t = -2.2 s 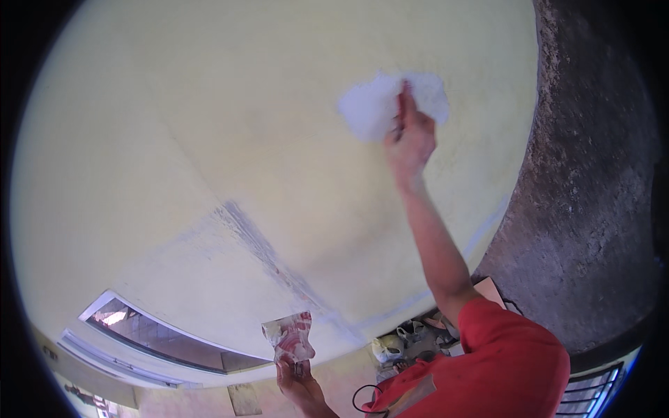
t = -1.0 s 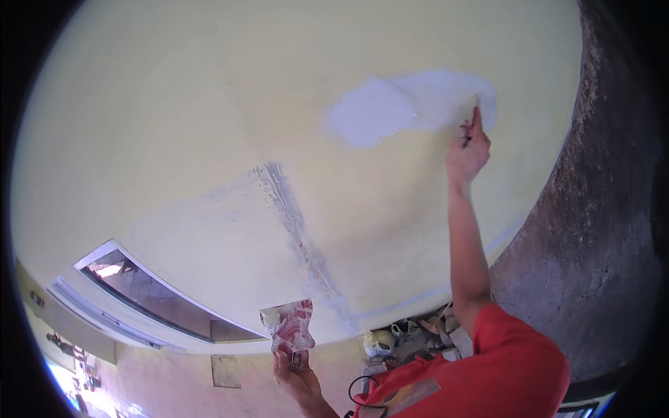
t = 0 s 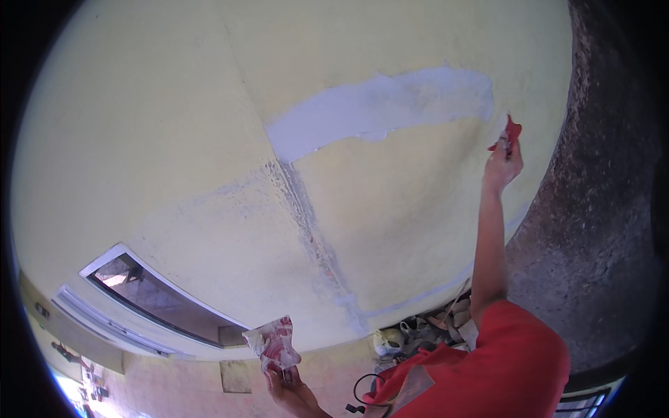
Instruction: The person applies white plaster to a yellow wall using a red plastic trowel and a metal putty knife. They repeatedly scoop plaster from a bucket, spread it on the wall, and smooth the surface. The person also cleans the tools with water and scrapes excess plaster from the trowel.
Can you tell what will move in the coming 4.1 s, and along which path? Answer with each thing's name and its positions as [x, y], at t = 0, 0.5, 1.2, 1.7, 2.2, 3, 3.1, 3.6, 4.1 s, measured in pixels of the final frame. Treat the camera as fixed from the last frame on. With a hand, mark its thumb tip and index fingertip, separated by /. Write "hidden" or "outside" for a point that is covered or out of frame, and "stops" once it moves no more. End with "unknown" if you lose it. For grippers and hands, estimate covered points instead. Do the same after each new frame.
red plastic trowel: [507, 135] [331, 150] [485, 156] [512, 102] [532, 95] [465, 145] [511, 140] [422, 117] [410, 151]
plaster-smeared dark red putty knife: [272, 344] [277, 341] [270, 324] [287, 297] [285, 295] [287, 308] [291, 303] [345, 115] [375, 16]
left hand: [268, 371]/[269, 359] [270, 372]/[270, 359] [281, 347]/[275, 333] [299, 309]/[296, 297] [298, 308]/[297, 297] [281, 321]/[282, 310] [281, 319]/[284, 307] [301, 104]/[314, 108] [328, 1]/[339, 6]
right hand: [501, 137]/[505, 130] [328, 167]/[336, 145] [498, 165]/[493, 152] [506, 127]/[511, 104] [526, 101]/[530, 91] [477, 164]/[478, 138] [508, 142]/[510, 126] [427, 139]/[435, 110] [412, 171]/[416, 140]

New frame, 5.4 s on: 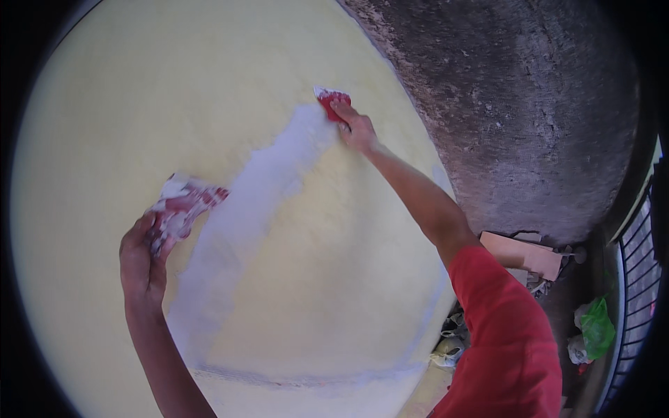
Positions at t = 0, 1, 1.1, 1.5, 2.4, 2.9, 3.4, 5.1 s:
red plastic trowel: [333, 103] [346, 101] [333, 134] [386, 104] [378, 261] [377, 318] [369, 329] [365, 62]
plaster-smeared dark red putty knife: [185, 207] [231, 145] [233, 152] [234, 140] [315, 328] [325, 333] [348, 325] [359, 360]
left hand: [150, 213]/[160, 210] [197, 147]/[208, 148] [198, 149]/[208, 150] [196, 148]/[207, 148] [290, 343]/[298, 333] [309, 351]/[316, 339] [346, 338]/[342, 327] [337, 372]/[340, 367]
right hand: [345, 126]/[335, 105] [347, 122]/[341, 101] [338, 157]/[331, 135] [382, 120]/[379, 105] [389, 260]/[380, 253] [388, 314]/[380, 306] [377, 332]/[370, 326] [374, 72]/[365, 60]

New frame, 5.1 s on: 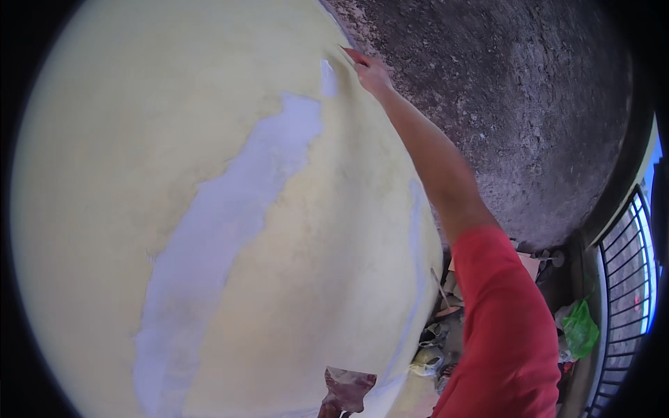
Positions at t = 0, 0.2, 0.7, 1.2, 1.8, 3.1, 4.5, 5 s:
red plastic trowel: [355, 56] [332, 86] [332, 85] [367, 54] [358, 135] [339, 234] [360, 146] [335, 378]
plaster-smeared dark red putty knife: [349, 388] [352, 388] [348, 390] [348, 387] [339, 404] [347, 407] outside outside
left hand: [327, 403]/[329, 395] [333, 406]/[335, 398] [331, 407]/[330, 398] [331, 408]/[332, 400] outside/[327, 416] outside outside outside
right hand: [365, 69]/[355, 54] [340, 102]/[327, 85] [346, 107]/[330, 82] [367, 68]/[357, 55] [360, 160]/[353, 138] [358, 225]/[342, 207] [356, 146]/[354, 138] [349, 379]/[332, 368]

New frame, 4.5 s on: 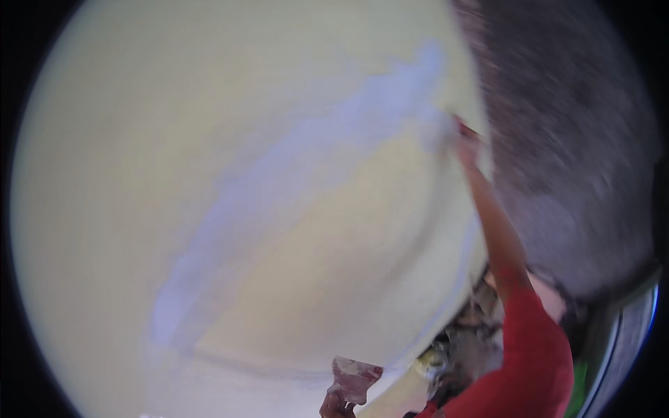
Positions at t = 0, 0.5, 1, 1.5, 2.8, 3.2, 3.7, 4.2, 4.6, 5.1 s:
red plastic trowel: [460, 126] [376, 329] [333, 413] [331, 411] [163, 361] [98, 310] [284, 369] [261, 374] [240, 378] [343, 390]
plaster-smeared dark red putty knife: [355, 378] [325, 401] outside outside outside outside outside outside outside outside
left hand: [338, 393]/[342, 384] [306, 417]/[313, 409] outside outside outside outside outside outside outside outside
right hand: [457, 125]/[456, 118] [389, 332]/[377, 318] [345, 411]/[332, 401] [341, 410]/[331, 401] [177, 357]/[151, 361] [120, 314]/[93, 313] [298, 376]/[277, 374] [109, 303]/[86, 290] [251, 382]/[231, 380] [353, 390]/[337, 389]

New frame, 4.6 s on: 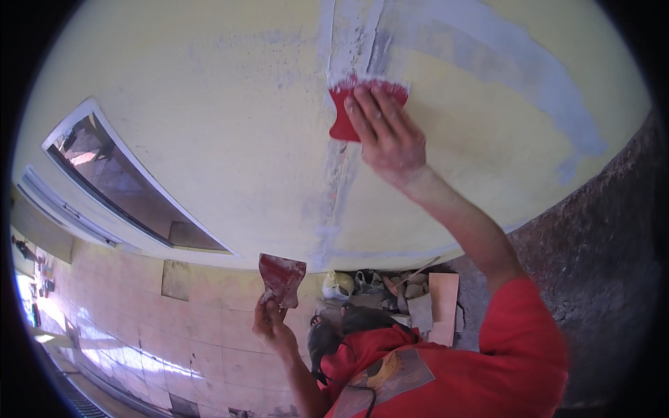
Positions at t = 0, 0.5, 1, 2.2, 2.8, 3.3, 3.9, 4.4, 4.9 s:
red plastic trowel: [365, 107] [346, 222] hidden [336, 233] [328, 243] [345, 189] [341, 243] [316, 247] [335, 208]
plaster-smeared dark red putty knife: [281, 279] [271, 290] [286, 263] [268, 297] [265, 308] [265, 300] [267, 310] [260, 316] [263, 307]
left hand: [269, 302]/[269, 293] [262, 310]/[261, 302] [273, 286]/[274, 276] [254, 314]/[254, 307] [251, 325]/[252, 319] [252, 320]/[252, 312] [256, 327]/[255, 320] [249, 335]/[248, 329] [250, 325]/[250, 319]
right hand: [365, 121]/[352, 99] [353, 230]/[343, 217] unknown

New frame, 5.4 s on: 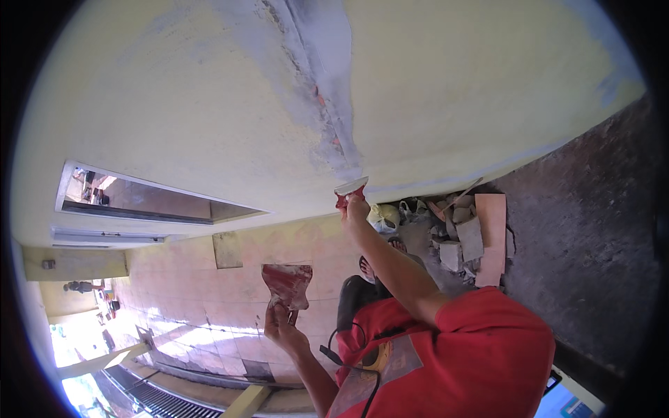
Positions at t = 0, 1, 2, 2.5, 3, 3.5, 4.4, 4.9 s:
red plastic trowel: [351, 192] [346, 148] [339, 278] [396, 223] [375, 227] [367, 226] hidden hidden
plaster-smeared dark red putty knife: [287, 285] [288, 270] [300, 285] [281, 227] [315, 234] [322, 243] [314, 238] [302, 233]
left hand: [277, 305]/[278, 298] [275, 297]/[277, 289] [273, 269]/[287, 256] [245, 258]/[250, 239] [285, 262]/[284, 239] [307, 260]/[304, 249] [295, 261]/[298, 247] [288, 259]/[293, 245]
right hand: [347, 191]/[352, 185] [343, 144]/[344, 142] [385, 300]/[356, 283] [422, 231]/[411, 215] [403, 233]/[387, 219] [397, 230]/[377, 215] unknown

